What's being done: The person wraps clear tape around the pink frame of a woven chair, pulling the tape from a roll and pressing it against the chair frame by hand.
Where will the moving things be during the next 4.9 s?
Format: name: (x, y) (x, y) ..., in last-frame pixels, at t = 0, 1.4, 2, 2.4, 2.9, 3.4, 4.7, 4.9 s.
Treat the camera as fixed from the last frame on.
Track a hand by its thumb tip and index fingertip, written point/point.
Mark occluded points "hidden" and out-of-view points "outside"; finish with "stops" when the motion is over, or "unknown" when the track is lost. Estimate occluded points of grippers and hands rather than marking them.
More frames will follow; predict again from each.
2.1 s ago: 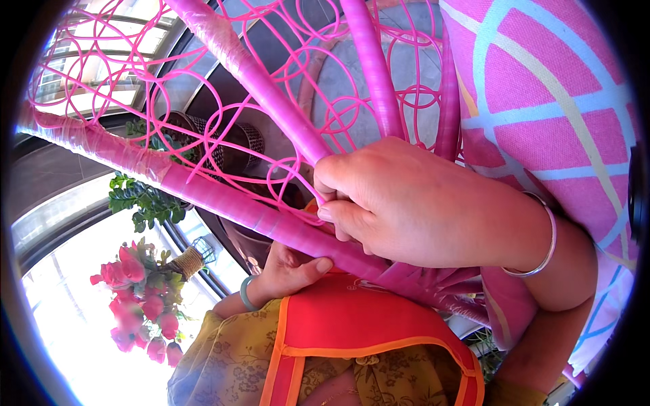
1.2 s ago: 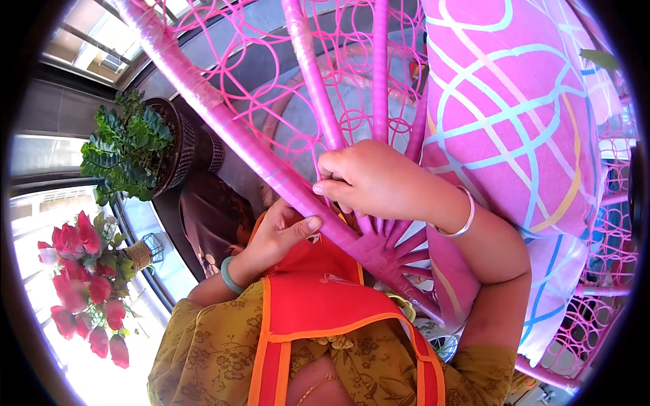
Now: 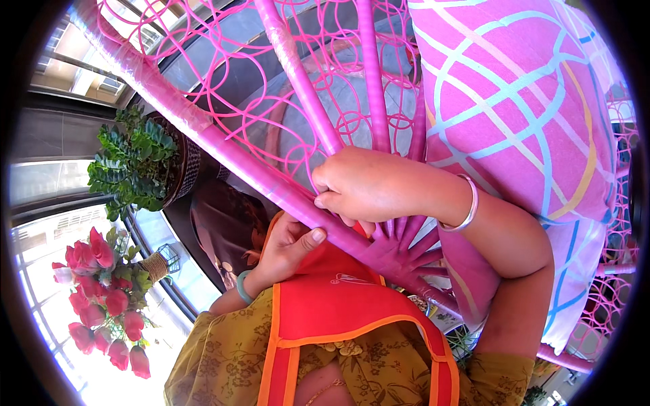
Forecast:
left hand: (320, 232)/(327, 210) (332, 231)/(337, 211) (331, 229)/(342, 215) (189, 90)/(203, 60) (149, 17)/(151, 12) (140, 6)/outside unknown
right hand: (326, 199)/(343, 206) (339, 204)/(353, 214) (335, 213)/(348, 216) (329, 189)/(341, 192) (332, 191)/(344, 189) (331, 199)/(347, 198) (329, 160)/(345, 167) (328, 168)/(339, 181)

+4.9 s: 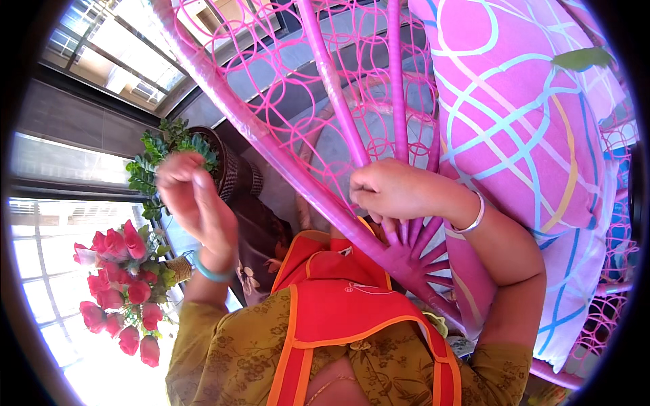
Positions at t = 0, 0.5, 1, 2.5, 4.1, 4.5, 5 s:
left hand: (202, 172)/(192, 169) (311, 193)/(329, 186) (320, 211)/(344, 203) (330, 213)/(351, 206) (336, 210)/(358, 211) (356, 216)/(377, 212) (374, 211)/(396, 206)
right hand: (362, 196)/(370, 208) (330, 183)/(343, 194) (329, 189)/(342, 195) (335, 186)/(347, 195) (356, 204)/(362, 207) (373, 211)/(381, 213) (335, 132)/(338, 137)

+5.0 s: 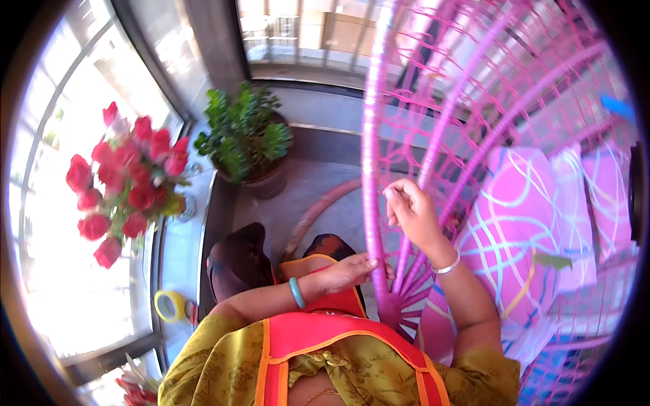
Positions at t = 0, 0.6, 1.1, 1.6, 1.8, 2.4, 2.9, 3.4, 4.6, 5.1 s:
yellow roll of clear tape: (170, 306) (170, 306) (170, 306) (190, 327) (193, 326) (194, 318) (192, 323) (196, 327) (223, 338) (223, 334)
left hand: (376, 260)/(390, 264) (380, 260)/(381, 249) (200, 334)/(199, 335) (193, 331)/(199, 336) (195, 334)/(202, 336) (210, 340)/(196, 335) (197, 339)/(195, 335) (198, 335)/(199, 328) (242, 328)/(235, 327) (252, 331)/(238, 318)
right hand: (387, 192)/(385, 196) (289, 237)/(296, 235) (272, 255)/(279, 254) (276, 257)/(282, 254) (279, 255)/(286, 254) (230, 271)/(235, 268) (216, 329)/(220, 326) (189, 315)/(178, 308) (222, 327)/(221, 325) (214, 312)/(215, 310)

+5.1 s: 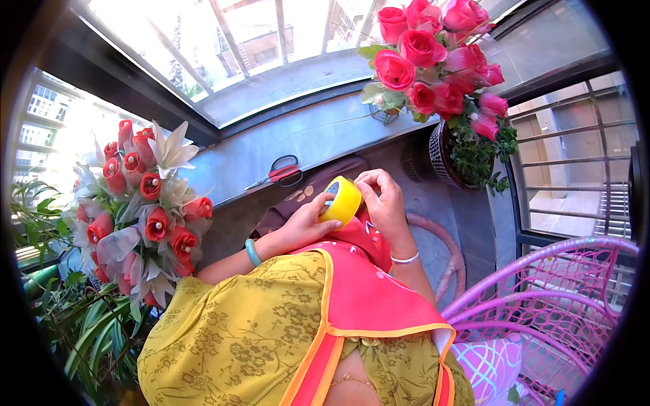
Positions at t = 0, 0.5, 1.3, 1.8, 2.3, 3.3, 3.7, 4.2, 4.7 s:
yellow roll of clear tape: (341, 201) (349, 208) (329, 195) (312, 199) (266, 148) (240, 145) (293, 149) stops
strip of clear tape: hidden (384, 191) (391, 181) (394, 177) (349, 153) (338, 145) (337, 134) (336, 120) (351, 123)
left hand: (341, 223)/(338, 200) (348, 215)/(343, 183) (338, 213)/(332, 178) (319, 210)/(318, 181) (280, 155)/(268, 138) (262, 156)/(258, 130) (357, 140)/(363, 108) (352, 114)/(353, 112) (413, 149)/(414, 143)
right hand: (360, 183)/(363, 183) (404, 184)/(406, 185) (447, 165)/(447, 164) (471, 156)/(469, 158) (425, 145)/(424, 147) (398, 142)/(399, 143) (370, 137)/(371, 133) (368, 119)/(360, 114) (338, 159)/(332, 158)

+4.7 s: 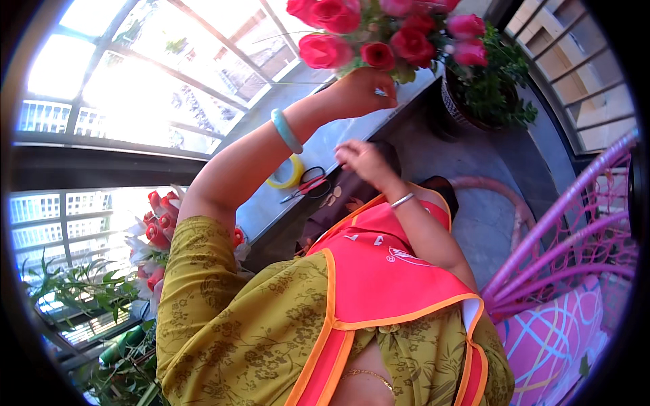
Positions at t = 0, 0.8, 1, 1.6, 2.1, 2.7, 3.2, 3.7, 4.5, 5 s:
red and black scissors: (309, 185) (340, 177) (346, 175) (338, 171) (322, 167) (322, 157) (319, 155) (322, 148) (321, 147) (323, 156)
strip of clear tape: (324, 114) (342, 106) (376, 97) (414, 108) (419, 115) (416, 108) (414, 102) (404, 95) (379, 105) (350, 91)
left hand: (392, 106)/(391, 100) (365, 83)/(365, 79) (380, 83)/(380, 78) (407, 105)/(407, 102) (411, 110)/(411, 111) (410, 125)/(411, 124) (407, 103)/(405, 100) (396, 93)/(397, 89) (375, 96)/(384, 91) (360, 70)/(365, 63)
right hand: (339, 151)/(336, 152) (344, 191)/(357, 178) (342, 191)/(363, 178) (327, 181)/(346, 190) (308, 169)/(331, 182) (308, 150)/(317, 158) (309, 151)/(317, 163) (322, 155)/(328, 149) (322, 151)/(326, 146) (320, 164)/(327, 158)

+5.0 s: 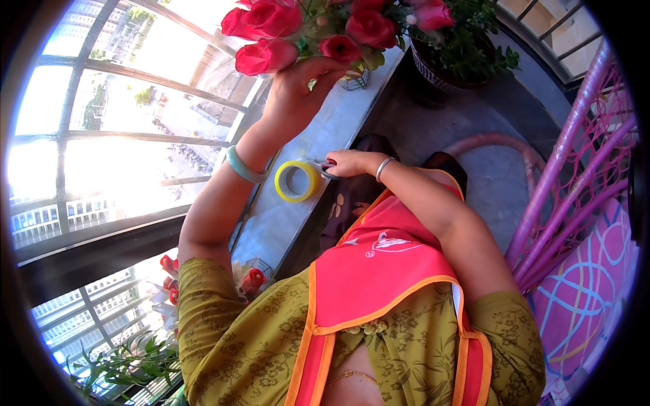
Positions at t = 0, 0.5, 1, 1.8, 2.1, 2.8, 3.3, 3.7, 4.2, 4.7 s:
strip of clear tape: (333, 104) (361, 99) (353, 101) (354, 104) (388, 134) (474, 124) (498, 160) (505, 175) (491, 190) hidden
left hand: (338, 76)/(341, 67) (356, 93)/(359, 84) (351, 92)/(354, 83) (349, 97)/(357, 84) (376, 125)/(388, 113) (480, 110)/(497, 114) (475, 154)/(498, 167) (517, 137)/(523, 132) (535, 167)/(528, 158) (529, 175)/(527, 174)
right hand: (323, 175)/(328, 166) (314, 170)/(318, 166) (316, 171)/(319, 164) (325, 155)/(324, 146) (322, 204)/(325, 195) (523, 121)/(532, 96) (500, 183)/(514, 183) (475, 215)/(489, 214) (465, 228)/(477, 226) (486, 229)/(494, 231)

